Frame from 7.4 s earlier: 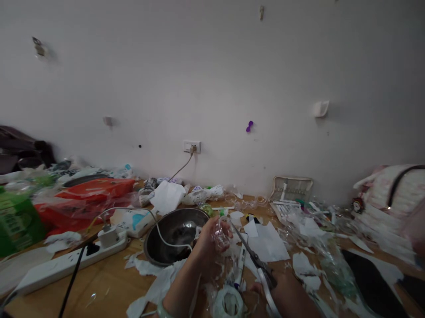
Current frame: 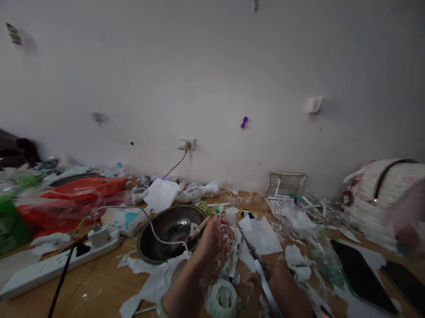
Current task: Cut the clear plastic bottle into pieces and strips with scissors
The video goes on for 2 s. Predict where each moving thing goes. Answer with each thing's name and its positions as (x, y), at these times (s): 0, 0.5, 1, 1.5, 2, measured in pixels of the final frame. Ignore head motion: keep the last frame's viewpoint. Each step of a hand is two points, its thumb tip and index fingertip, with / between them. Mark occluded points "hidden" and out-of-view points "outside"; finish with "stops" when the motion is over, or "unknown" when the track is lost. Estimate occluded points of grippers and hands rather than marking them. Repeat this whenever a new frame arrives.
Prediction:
clear plastic bottle piece: (226, 233) (227, 228) (217, 215) (220, 223) (223, 216)
left hand: (222, 213)/(229, 225) (226, 218)/(226, 215) (229, 221)/(214, 208) (216, 211)/(216, 215) (227, 217)/(218, 213)
right hand: (252, 272)/(254, 278) (255, 264)/(257, 272) unknown

